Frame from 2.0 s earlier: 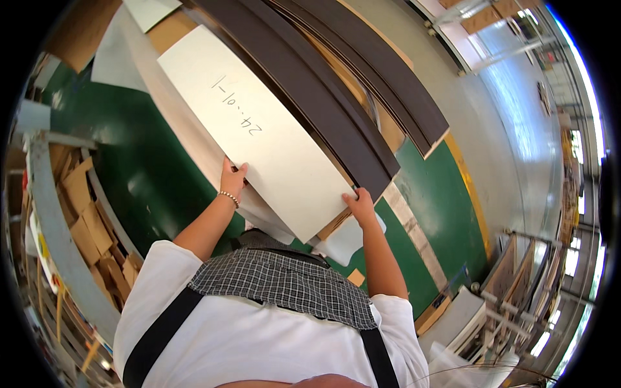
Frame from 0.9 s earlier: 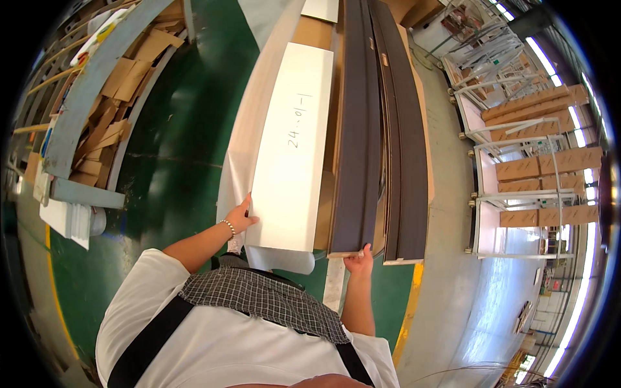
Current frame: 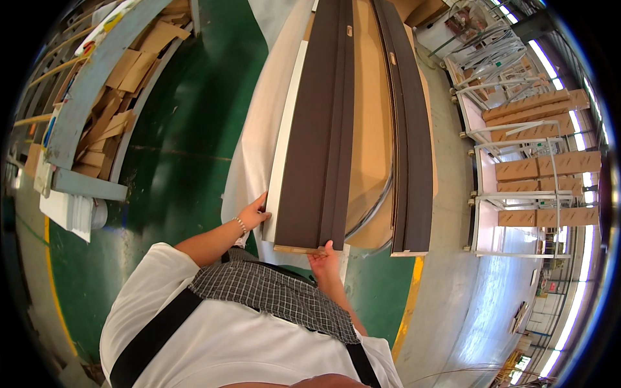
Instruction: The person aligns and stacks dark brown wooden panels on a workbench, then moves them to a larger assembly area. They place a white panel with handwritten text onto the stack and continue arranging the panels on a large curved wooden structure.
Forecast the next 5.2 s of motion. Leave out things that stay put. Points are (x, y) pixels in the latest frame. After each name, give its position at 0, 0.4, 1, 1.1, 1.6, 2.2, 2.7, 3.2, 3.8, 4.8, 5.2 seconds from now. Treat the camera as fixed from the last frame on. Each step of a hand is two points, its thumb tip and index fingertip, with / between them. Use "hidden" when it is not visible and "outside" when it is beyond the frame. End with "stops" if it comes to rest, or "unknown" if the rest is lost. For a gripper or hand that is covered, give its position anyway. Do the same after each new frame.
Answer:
long dark brown grooved panel: (321, 109) (313, 114) (317, 120) (319, 123) (317, 129) (327, 120) stops
long dark brown grooved panel: (409, 107) (409, 107) (409, 107) (409, 107) (409, 107) (427, 175) (426, 173) (412, 159) (405, 153) (396, 157) (393, 158)
left hand: (268, 216)/(268, 191) (267, 213)/(266, 194) (272, 212)/(270, 200) (272, 214)/(268, 200) (281, 209)/(276, 184) (310, 221)/(317, 203) stops
right hand: (331, 240)/(321, 240) (322, 241)/(312, 243) (311, 240)/(301, 245) (312, 241)/(303, 244) (345, 240)/(341, 249) (409, 252)/(400, 252) (371, 240)/(364, 238) (373, 243)/(366, 241) (371, 242)/(364, 241) (365, 242)/(361, 239) (366, 242)/(361, 239)

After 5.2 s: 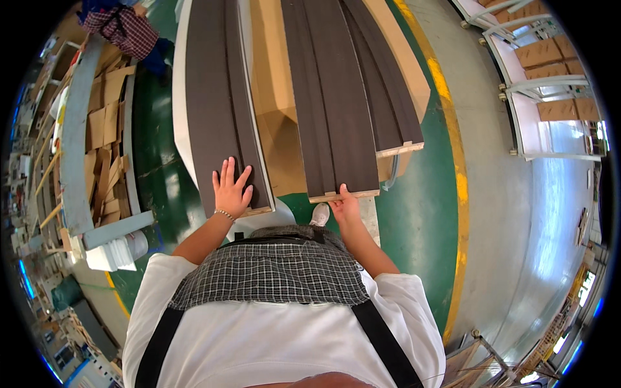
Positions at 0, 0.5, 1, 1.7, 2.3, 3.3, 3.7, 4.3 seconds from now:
long dark brown grooved panel: (216, 80) (216, 80) (216, 80) (216, 80) (216, 80) (199, 82) (204, 75) (205, 73)
long dark brown grooved panel: (328, 74) (329, 69) (328, 67) (328, 68) (331, 52) (335, 30) stops
right hand: (343, 185)/(340, 182) (344, 185)/(341, 182) (343, 186)/(341, 183) (343, 186)/(341, 182) (344, 187)/(342, 192) (261, 173)/(278, 175) (253, 178)/(263, 173) (254, 180)/(262, 169)

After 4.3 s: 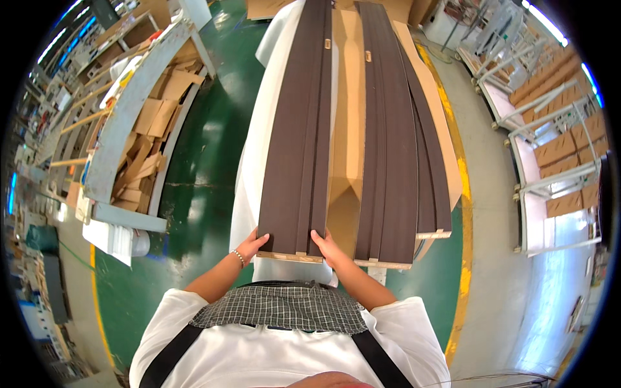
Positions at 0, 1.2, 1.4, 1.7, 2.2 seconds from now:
long dark brown grooved panel: (300, 121) (303, 103) (307, 97) stops
left hand: (268, 236)/(265, 227) (282, 163)/(273, 149) (283, 130)/(276, 121) (282, 104)/(278, 100) (282, 109)/(277, 108)
right hand: (312, 231)/(316, 224) (322, 158)/(328, 154) (322, 123)/(326, 119) (324, 100)/(330, 98) (325, 102)/(332, 108)

